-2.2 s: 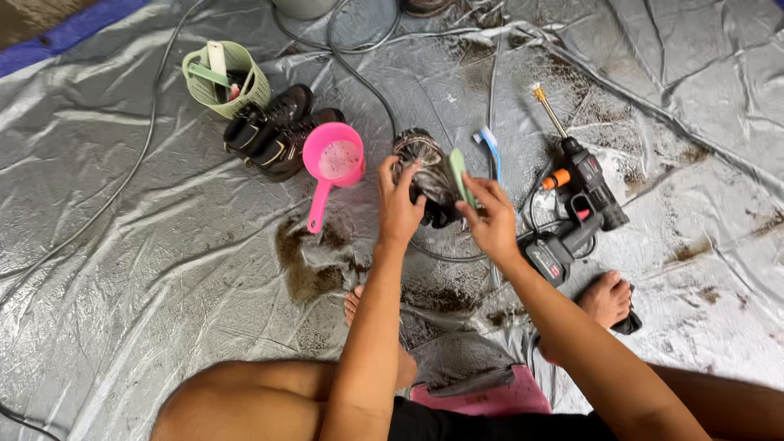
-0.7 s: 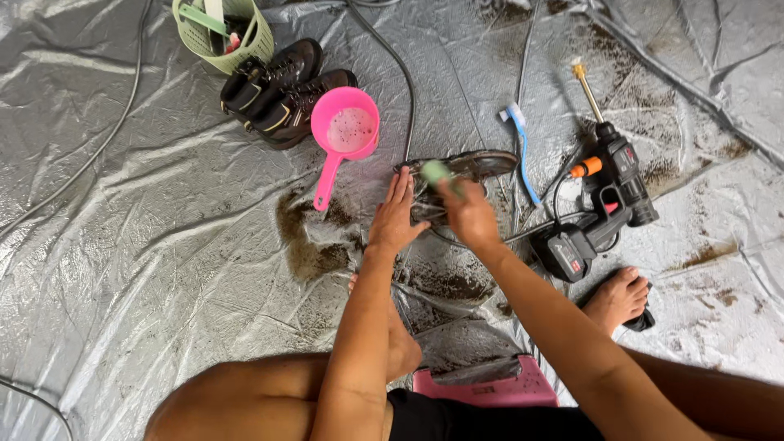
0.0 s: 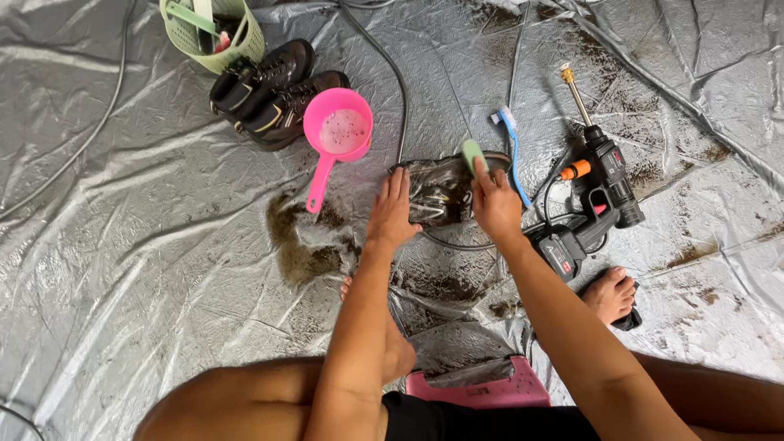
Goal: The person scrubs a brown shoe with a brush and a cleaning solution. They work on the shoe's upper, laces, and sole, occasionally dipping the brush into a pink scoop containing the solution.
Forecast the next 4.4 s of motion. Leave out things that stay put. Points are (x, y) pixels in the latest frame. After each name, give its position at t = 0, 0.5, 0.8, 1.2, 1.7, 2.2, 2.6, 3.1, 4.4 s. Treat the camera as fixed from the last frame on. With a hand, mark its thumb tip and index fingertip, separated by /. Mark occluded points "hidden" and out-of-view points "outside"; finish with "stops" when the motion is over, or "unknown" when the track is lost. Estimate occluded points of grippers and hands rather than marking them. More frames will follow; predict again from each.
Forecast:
wet brown lace-up shoe: (448, 186) (451, 173) (445, 171) (446, 177) (436, 182) (440, 184) (449, 179) stops
light green scrub brush: (475, 162) (436, 201) (437, 197) (445, 172) (443, 154) (451, 185) (456, 212) (467, 209) (455, 207)
left hand: (425, 235)/(409, 175) (437, 227)/(410, 168) (451, 233)/(406, 177) (430, 211)/(410, 176) (422, 206)/(403, 182) stops
right hand: (472, 185)/(473, 158) (448, 221)/(430, 203) (460, 219)/(435, 201) (467, 178)/(460, 146) (436, 211)/(421, 193) (451, 226)/(432, 206) (470, 242)/(452, 219) (465, 240)/(459, 209) (447, 232)/(459, 201)

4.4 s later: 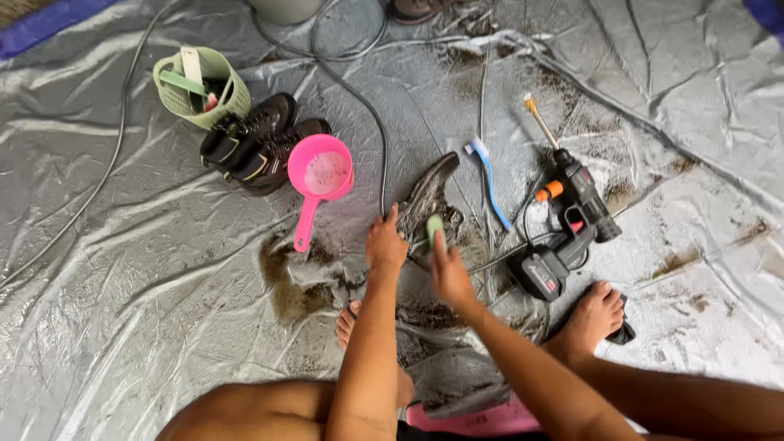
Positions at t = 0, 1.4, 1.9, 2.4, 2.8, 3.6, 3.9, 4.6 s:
wet brown lace-up shoe: (428, 206) (425, 205) (427, 200) (426, 200) (428, 206) (434, 202) (435, 189) (406, 192)
light green scrub brush: (436, 234) (408, 261) (426, 222) (417, 194) (452, 164) (472, 166) (454, 154) (418, 193)
left hand: (405, 238)/(395, 208) (403, 236)/(396, 204) (406, 232)/(398, 202) (403, 230)/(394, 201) (405, 233)/(395, 204) (431, 219)/(413, 186) (440, 192)/(412, 167) (391, 206)/(380, 156)
right hand: (432, 259)/(440, 229) (400, 290)/(414, 257) (422, 261)/(427, 221) (438, 227)/(420, 203) (445, 210)/(438, 178) (457, 192)/(471, 161) (444, 180)/(457, 145) (416, 225)/(414, 185)

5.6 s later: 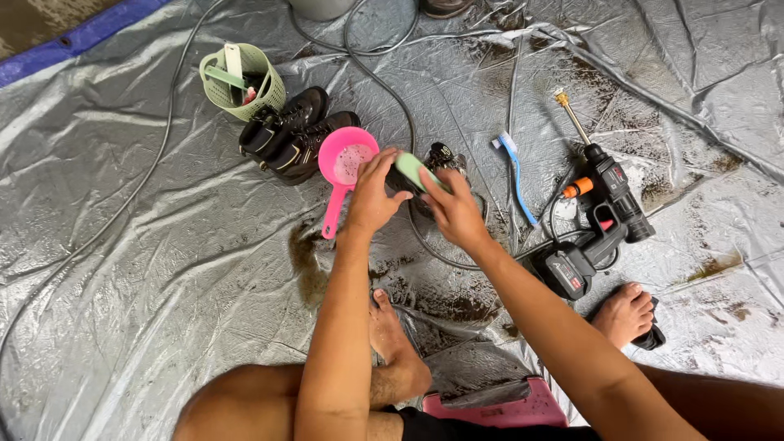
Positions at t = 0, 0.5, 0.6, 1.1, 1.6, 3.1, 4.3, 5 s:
wet brown lace-up shoe: (434, 184) (432, 183) (434, 185) (446, 188) (448, 187) (444, 202) stops
light green scrub brush: (419, 174) (411, 165) (420, 173) (430, 170) (432, 187) (435, 218) (458, 203) (443, 196)
left hand: (414, 203)/(404, 155) (417, 203)/(409, 155) (420, 207)/(413, 157) (429, 206)/(421, 159) (429, 211)/(420, 159) (409, 216)/(410, 170) (414, 219)/(410, 177) (425, 211)/(421, 169)
right hand: (422, 200)/(418, 174) (416, 194)/(411, 169) (425, 203)/(421, 176) (434, 205)/(429, 174) (431, 223)/(432, 195) (437, 244)/(440, 215) (454, 225)/(458, 196) (431, 221)/(440, 190)

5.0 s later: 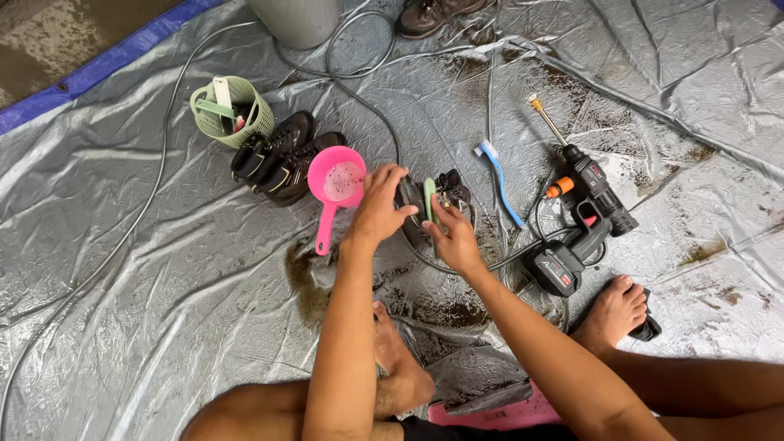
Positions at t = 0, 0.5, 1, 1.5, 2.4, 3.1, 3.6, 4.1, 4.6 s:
wet brown lace-up shoe: (434, 208) (433, 206) (425, 209) (431, 208) (432, 210) (433, 212) (428, 208) (421, 225) (423, 228)
light green scrub brush: (431, 205) (413, 193) (411, 211) (415, 204) (449, 189) (451, 205) (439, 183) (423, 169) (424, 178)
left hand: (415, 219)/(408, 180) (402, 222)/(398, 185) (397, 225)/(393, 188) (404, 221)/(401, 183) (421, 219)/(417, 182) (412, 216)/(408, 181) (413, 215)/(410, 179) (404, 218)/(384, 161) (409, 221)/(394, 170)
right hand: (422, 229)/(429, 198) (416, 223)/(412, 197) (406, 236)/(412, 209) (414, 224)/(417, 203) (425, 218)/(432, 194) (454, 235)/(443, 214) (441, 209)/(442, 181) (431, 186)/(424, 169) (430, 198)/(424, 176)

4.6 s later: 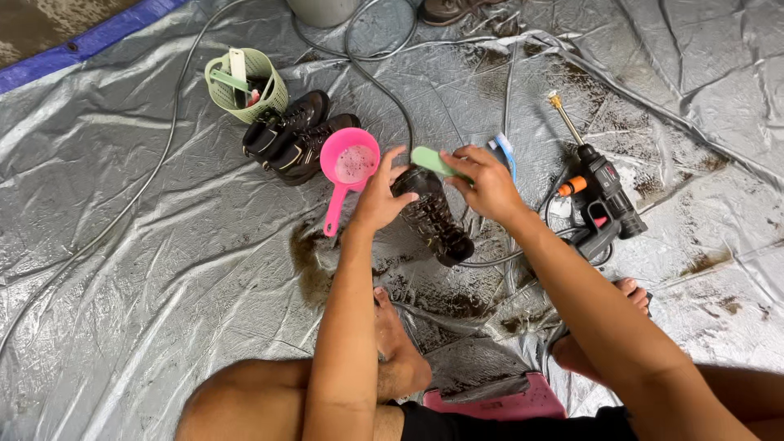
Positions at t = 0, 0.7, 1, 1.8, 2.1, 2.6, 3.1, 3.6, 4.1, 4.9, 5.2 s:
light green scrub brush: (437, 163) (415, 213) (430, 200) (422, 205) (423, 205) (426, 210) (441, 196) (444, 235) (447, 205) (454, 224) (449, 222)
left hand: (418, 206)/(407, 153) (432, 185)/(440, 168) (434, 182)/(439, 167) (438, 186)/(443, 169) (441, 185)/(447, 171) (443, 183)/(449, 171) stops
right hand: (442, 184)/(437, 161) (438, 212)/(423, 208) (443, 204)/(440, 204) (433, 207)/(425, 206) (431, 212)/(425, 211) (434, 214)/(424, 213) (460, 206)/(444, 194) (463, 239)/(447, 233) (462, 222)/(447, 206) (467, 233)/(450, 222) (461, 235)/(445, 220)

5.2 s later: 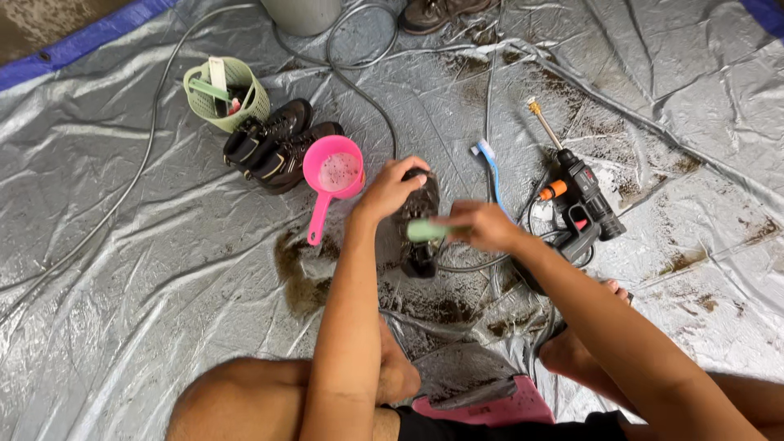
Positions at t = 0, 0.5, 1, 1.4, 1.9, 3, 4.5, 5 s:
wet brown lace-up shoe: (419, 220) (404, 219) (403, 223) (404, 224) (396, 225) (403, 216) (430, 227) (438, 223)
light green scrub brush: (430, 229) (409, 261) (416, 223) (419, 196) (424, 194) (394, 233) (444, 214) (437, 219)
left hand: (426, 188)/(433, 177) (407, 175)/(416, 166) (409, 180)/(418, 169) (419, 177)/(430, 168) (407, 179)/(418, 167) (420, 182)/(431, 173) (455, 175)/(444, 162) (455, 173)/(436, 163)
right hand: (443, 241)/(427, 227) (425, 274)/(405, 258) (434, 230)/(417, 225) (433, 208)/(417, 196) (442, 222)/(418, 212) (404, 254)/(396, 236) (450, 235)/(442, 211) (459, 232)/(443, 221)

